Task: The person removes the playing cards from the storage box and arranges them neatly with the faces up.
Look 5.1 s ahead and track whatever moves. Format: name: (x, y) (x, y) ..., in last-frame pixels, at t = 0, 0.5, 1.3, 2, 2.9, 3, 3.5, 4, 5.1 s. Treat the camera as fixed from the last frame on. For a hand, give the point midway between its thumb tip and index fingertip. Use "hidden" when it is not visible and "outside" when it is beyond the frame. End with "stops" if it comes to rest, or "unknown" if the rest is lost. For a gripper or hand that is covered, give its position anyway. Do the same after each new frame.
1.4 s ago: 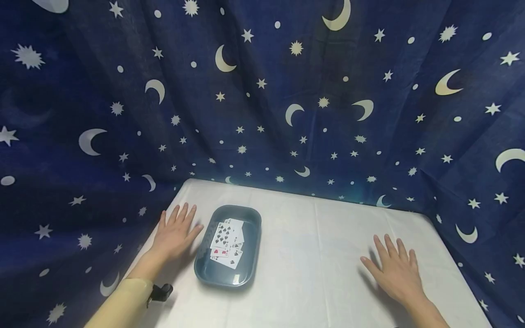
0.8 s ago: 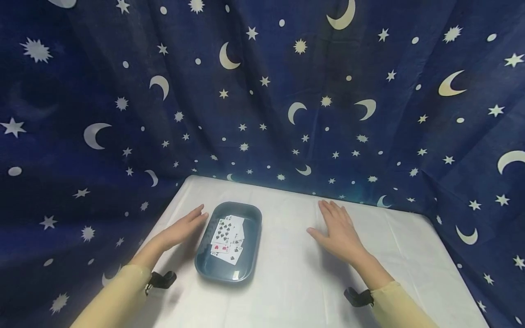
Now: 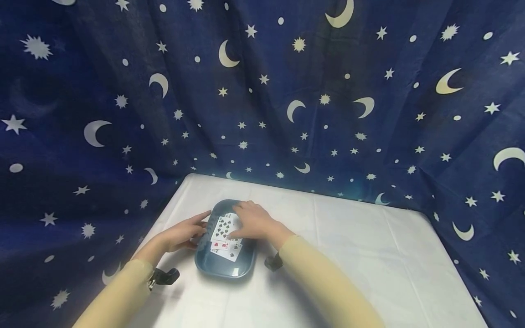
ten of spades card: (224, 228) (223, 228) (221, 229) (239, 212) (289, 226) (288, 226) stops
right hand: (231, 222) (226, 231) (227, 232) (243, 215) (294, 228) (294, 228) (293, 229) (292, 230) (236, 225)

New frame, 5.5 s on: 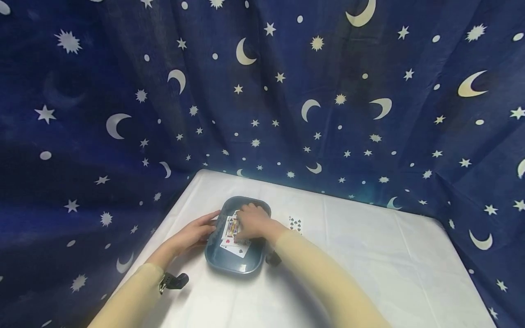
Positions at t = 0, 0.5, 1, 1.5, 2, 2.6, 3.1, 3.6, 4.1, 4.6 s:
king of spades card: (233, 227) (232, 227) (233, 227) (252, 208) (294, 207) (317, 227) stops
right hand: (237, 228) (236, 231) (237, 230) (256, 210) (299, 209) (323, 229) (323, 233) (323, 234) (323, 234) (321, 229)

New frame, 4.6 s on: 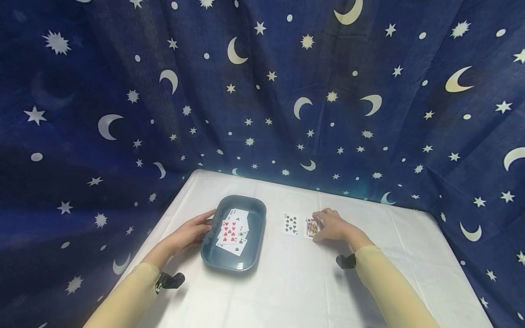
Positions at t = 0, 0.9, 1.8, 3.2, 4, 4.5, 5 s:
nine of hearts card: (230, 231) (230, 231) (228, 231) (228, 231) (266, 211) (327, 222) (337, 232)
right hand: (315, 226) (238, 223) (233, 235) (234, 234) (270, 211) (329, 224) (341, 233)

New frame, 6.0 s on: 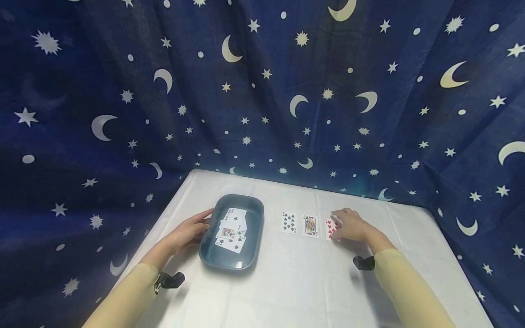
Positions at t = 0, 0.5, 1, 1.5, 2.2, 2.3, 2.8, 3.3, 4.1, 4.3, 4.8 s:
ace of clubs card: (235, 219) (235, 219) (234, 219) (231, 221) (231, 223) (233, 222) (278, 209) (347, 226) (358, 234) stops
right hand: (333, 224) (257, 212) (237, 226) (234, 232) (234, 226) (234, 224) (280, 210) (352, 227) (365, 238) (365, 238) (348, 218)

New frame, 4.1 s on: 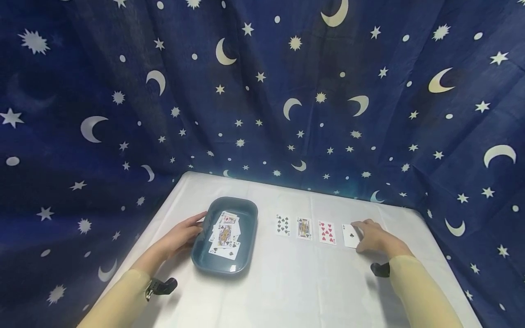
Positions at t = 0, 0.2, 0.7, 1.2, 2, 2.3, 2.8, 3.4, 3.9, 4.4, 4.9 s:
queen of clubs card: (225, 235) (225, 235) (225, 235) (225, 235) (223, 236) (223, 236) (223, 235) (246, 216) (357, 230) (376, 239) (375, 239)
right hand: (358, 239) (358, 239) (341, 220) (246, 224) (227, 241) (227, 240) (227, 239) (249, 218) (358, 231) (381, 244) (380, 244)

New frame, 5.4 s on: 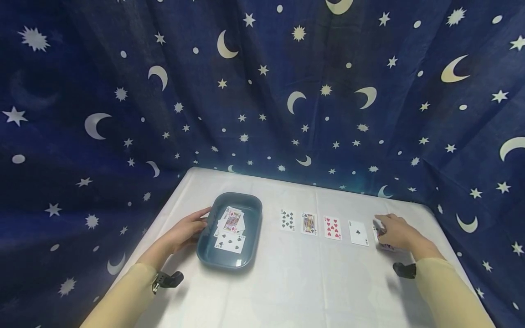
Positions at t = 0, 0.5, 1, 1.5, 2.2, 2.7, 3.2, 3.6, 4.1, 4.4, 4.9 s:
red jack card: (232, 219) (232, 219) (230, 221) (230, 220) (230, 216) (313, 204) (402, 234) (408, 240) stops
right hand: (380, 229) (267, 213) (232, 226) (232, 225) (230, 216) (317, 204) (407, 236) (412, 243) (409, 240) (410, 225) (321, 206)

